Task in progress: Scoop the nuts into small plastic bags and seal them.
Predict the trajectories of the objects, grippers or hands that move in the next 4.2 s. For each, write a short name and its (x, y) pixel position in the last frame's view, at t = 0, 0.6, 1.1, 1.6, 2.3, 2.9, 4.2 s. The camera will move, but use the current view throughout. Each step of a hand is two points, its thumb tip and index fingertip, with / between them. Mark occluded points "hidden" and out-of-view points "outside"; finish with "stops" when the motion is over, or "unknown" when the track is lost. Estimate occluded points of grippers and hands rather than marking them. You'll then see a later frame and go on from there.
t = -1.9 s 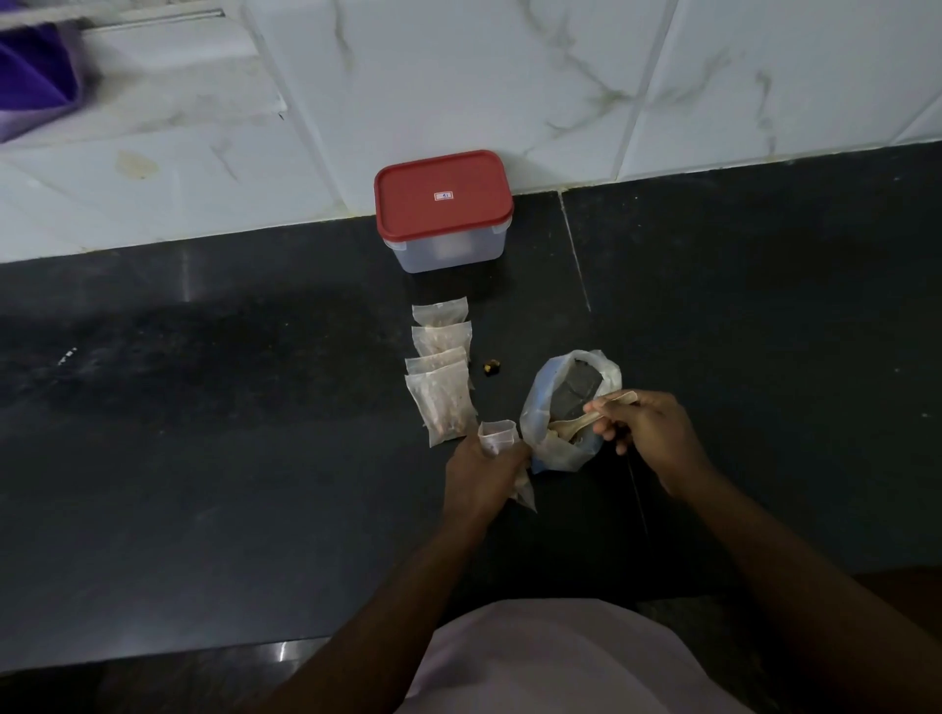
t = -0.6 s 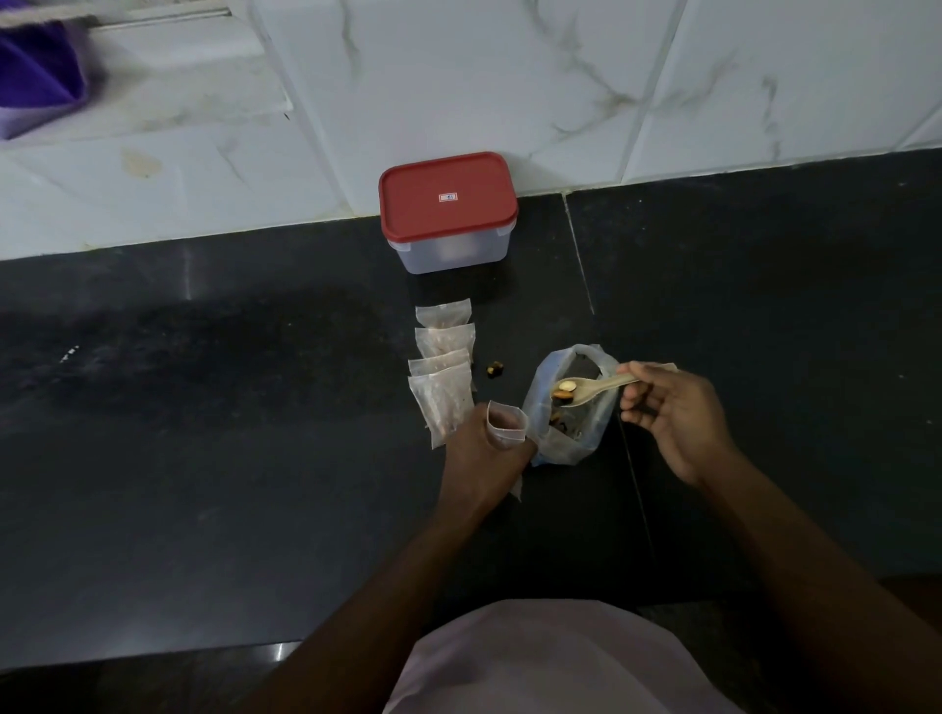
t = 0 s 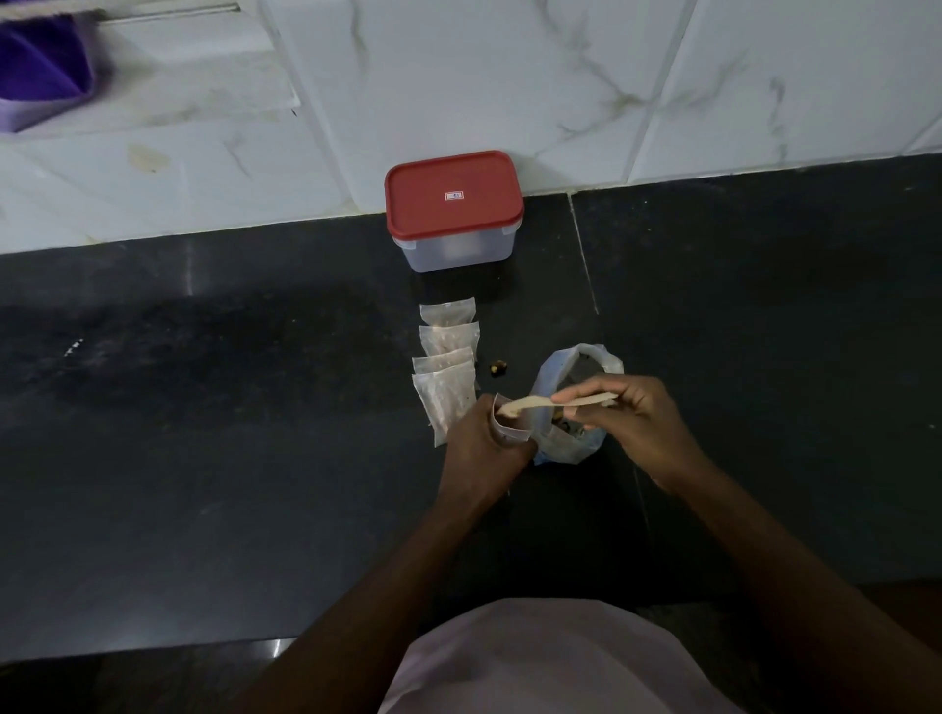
small wooden spoon: (556, 402) (595, 382) (598, 388) (569, 374) (579, 403) (589, 431) (589, 431)
small clear plastic bag: (511, 431) (511, 432) (508, 440) (496, 444) (482, 419) (459, 439) (459, 423)
left hand: (540, 429)/(523, 417) (532, 442)/(519, 419) (529, 450)/(521, 430) (520, 456)/(507, 435) (509, 455)/(481, 404) (425, 413)/(443, 426) (419, 404)/(432, 413)
right hand: (568, 412)/(556, 398) (623, 382)/(609, 371) (612, 369)/(602, 377) (574, 371)/(568, 363) (484, 431)/(497, 404) (481, 420)/(475, 415) (469, 402)/(472, 393)

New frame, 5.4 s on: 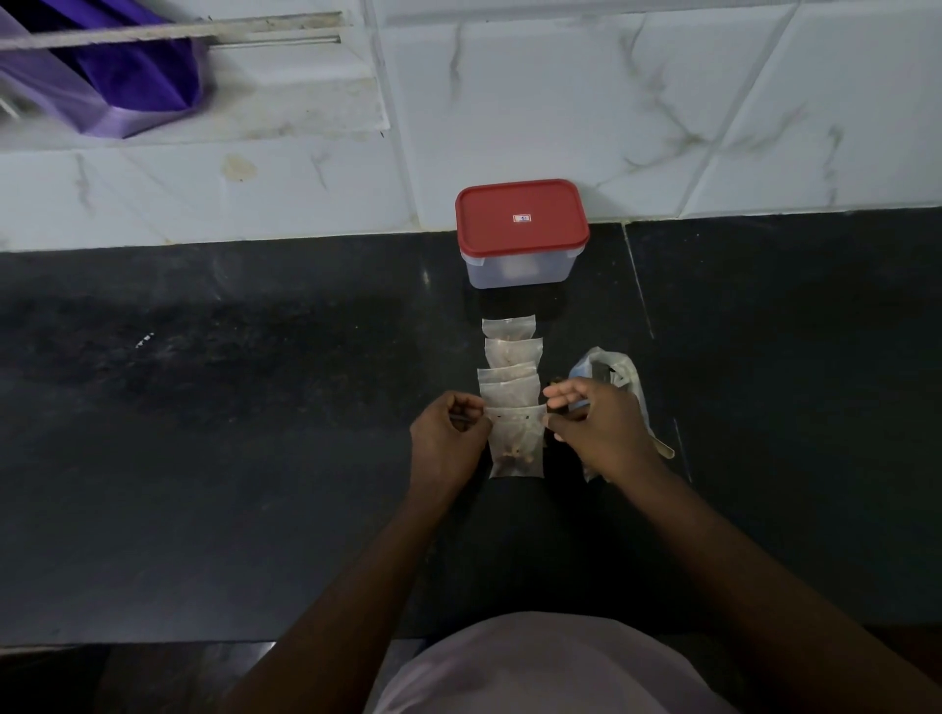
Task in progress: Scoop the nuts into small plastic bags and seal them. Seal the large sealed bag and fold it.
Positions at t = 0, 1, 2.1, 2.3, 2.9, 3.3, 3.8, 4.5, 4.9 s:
small wooden spoon: (659, 446) (642, 427) (699, 412) (701, 396) (652, 345) (635, 266) (606, 248) stops
small clear plastic bag: (517, 440) (491, 430) stops
large clear zip bag with blue seal: (611, 386) (611, 386) (611, 386) (611, 386) (611, 386) (611, 386) (611, 386) (611, 386) (621, 411)
left hand: (484, 417)/(482, 407) (593, 418)/(591, 403) (637, 387)/(631, 391) (626, 397)/(632, 395) (625, 356)/(627, 346) (617, 388)/(607, 347) (615, 384)/(600, 345) (612, 397)/(597, 356) (606, 418)/(586, 376)
right hand: (548, 418)/(543, 392) (643, 442)/(649, 433) (690, 434)/(697, 424) (702, 419)/(707, 411) (651, 387)/(652, 373) (634, 293)/(638, 285) (610, 272)/(610, 267) (634, 351)/(631, 340) (639, 403)/(650, 378)

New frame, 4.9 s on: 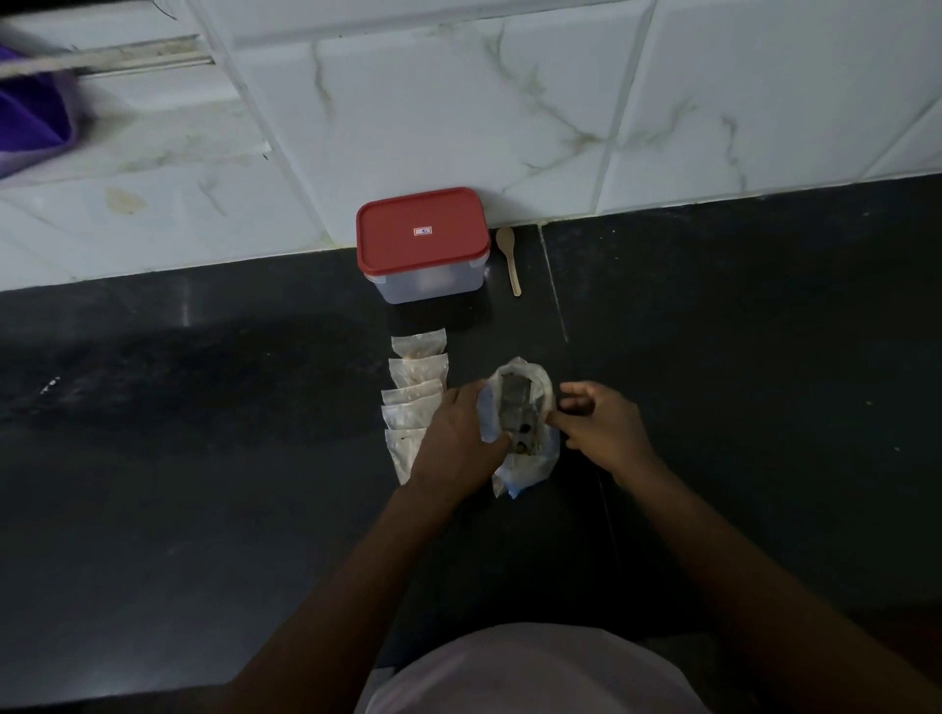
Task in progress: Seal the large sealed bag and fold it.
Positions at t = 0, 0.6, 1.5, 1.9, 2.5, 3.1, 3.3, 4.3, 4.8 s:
large clear zip bag with blue seal: (520, 425) (554, 427) (553, 428) (560, 432) (550, 428) (542, 419) (541, 416) (543, 412) (554, 423)
left hand: (506, 433)/(488, 390) (515, 415)/(502, 389) (478, 395)/(479, 385) (548, 401)/(556, 385) (524, 393)/(527, 401) (488, 401)/(486, 393) (494, 402)/(492, 390) (529, 387)/(525, 369) (532, 398)/(538, 385)
right hand: (544, 413)/(559, 385) (581, 400)/(586, 381) (583, 397)/(582, 384) (584, 397)/(581, 384) (579, 409)/(578, 407) (581, 399)/(586, 395) (593, 390)/(595, 383) (577, 378)/(583, 371) (576, 376)/(559, 382)

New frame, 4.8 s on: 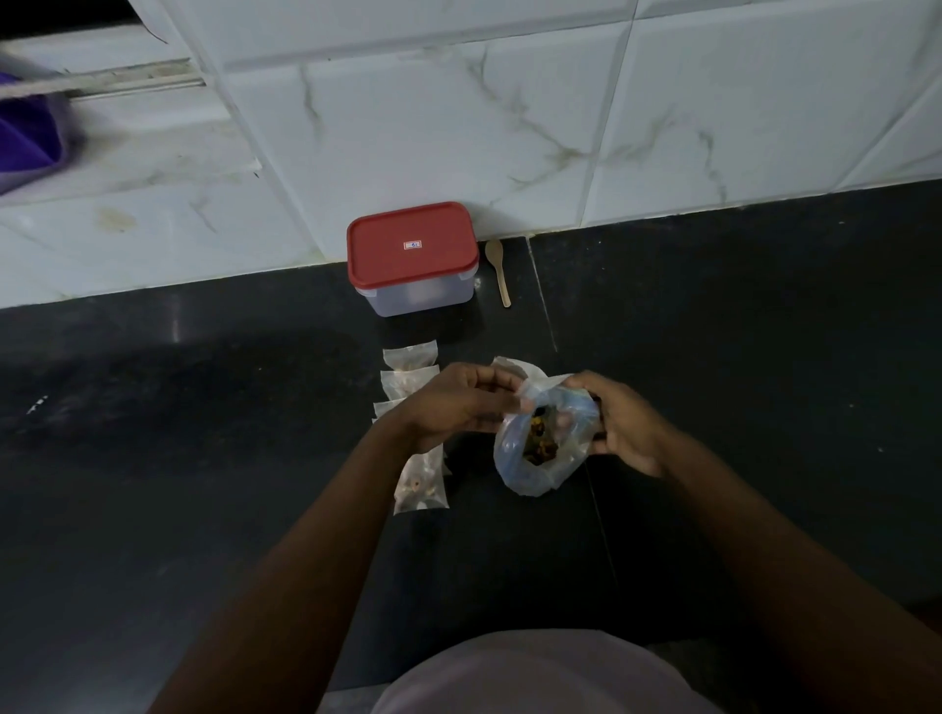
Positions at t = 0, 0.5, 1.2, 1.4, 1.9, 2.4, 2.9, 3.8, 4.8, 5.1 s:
large clear zip bag with blue seal: (545, 431) (527, 428) (518, 393) (528, 392) (544, 390) (541, 378) (537, 378) (532, 380) (528, 378) (526, 374)
left hand: (522, 407)/(528, 394) (459, 389)/(466, 384) (455, 393)/(460, 384) (469, 390)/(474, 381) (485, 399)/(478, 404) (477, 382)/(470, 388) (467, 390)/(462, 400) (442, 358)/(462, 364) (569, 333)/(567, 329) (547, 317)/(550, 317)
right hand: (565, 384)/(549, 391) (566, 424)/(552, 404) (581, 407)/(569, 378) (580, 397)/(578, 374) (599, 386)/(595, 367) (589, 376)/(589, 362) (597, 370)/(601, 354) (608, 359)/(603, 345) (578, 396)/(568, 377) (591, 392)/(584, 374)

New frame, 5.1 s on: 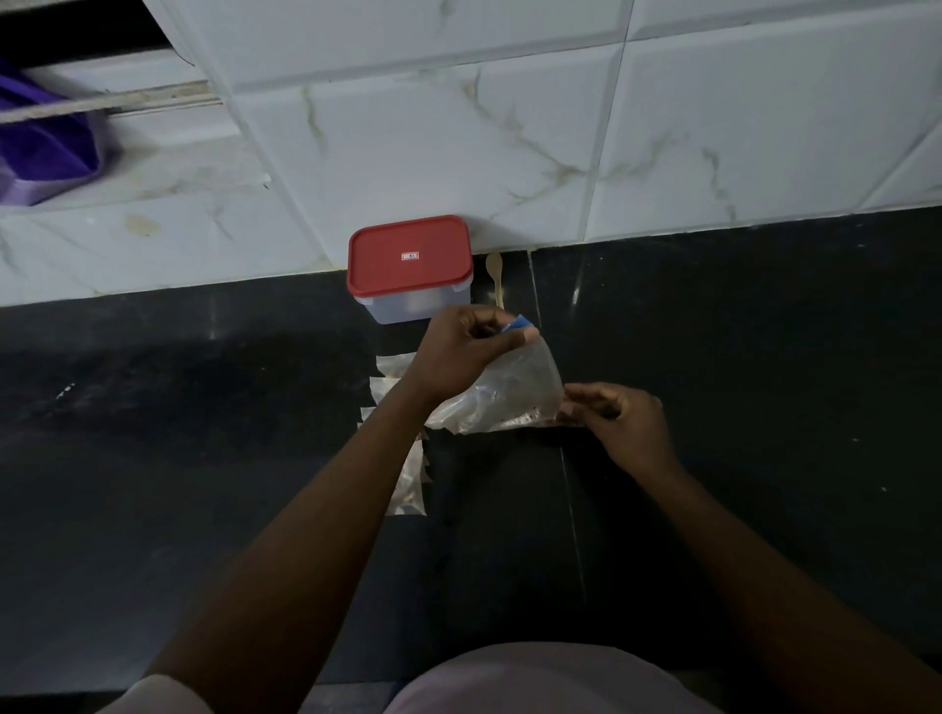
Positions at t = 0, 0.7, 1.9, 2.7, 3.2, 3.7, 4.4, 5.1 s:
large clear zip bag with blue seal: (503, 387) (510, 400) (499, 376) (518, 374) (529, 371) (538, 378) (527, 395) (512, 391)
left hand: (523, 332)/(526, 332) (549, 339)/(552, 326) (464, 375)/(443, 335) (439, 379)/(448, 369) (443, 402)/(446, 388) (446, 406)/(456, 389) (472, 352)/(477, 337) (438, 334)/(446, 343)
right hand: (570, 409)/(565, 391) (562, 402)/(577, 351) (488, 344)/(477, 329) (490, 318)/(495, 315) (513, 308)/(511, 294) (519, 294)/(519, 279) (483, 336)/(486, 329) (500, 361)/(509, 343)

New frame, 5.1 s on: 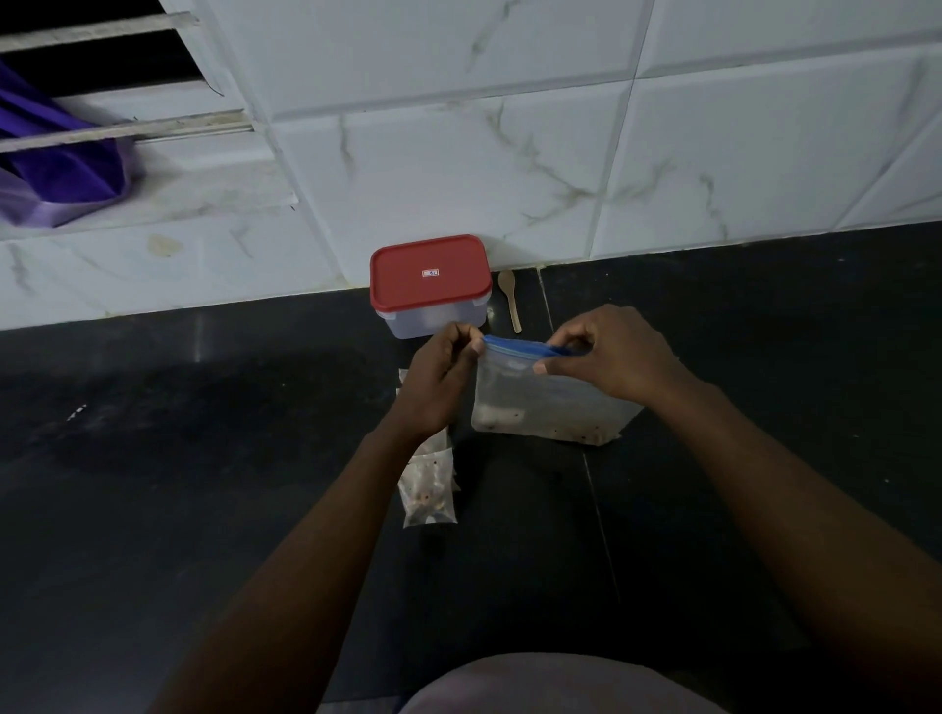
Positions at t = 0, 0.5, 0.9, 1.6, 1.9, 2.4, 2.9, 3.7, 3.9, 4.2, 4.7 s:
large clear zip bag with blue seal: (548, 395) (542, 400) (541, 403) (538, 411) (531, 417) (534, 418) (532, 404) (530, 415) (535, 438) (536, 448) (538, 453)
left hand: (475, 342)/(483, 351) (504, 367)/(500, 356) (496, 371)/(496, 369) (513, 375)/(517, 368) (514, 396)/(518, 368) (522, 376)/(523, 367) (518, 356)/(517, 348) (523, 462)/(542, 442) (528, 506)/(541, 486) (542, 510)/(538, 493) (533, 505)/(524, 455)
right hand: (536, 366)/(541, 350) (530, 366)/(533, 351) (560, 373)/(559, 354) (569, 389)/(572, 361) (574, 389)/(574, 376) (571, 396)/(577, 373) (571, 380)/(573, 351) (595, 456)/(591, 444) (592, 490)/(589, 482) (575, 491)/(568, 469) (547, 507)/(555, 444)

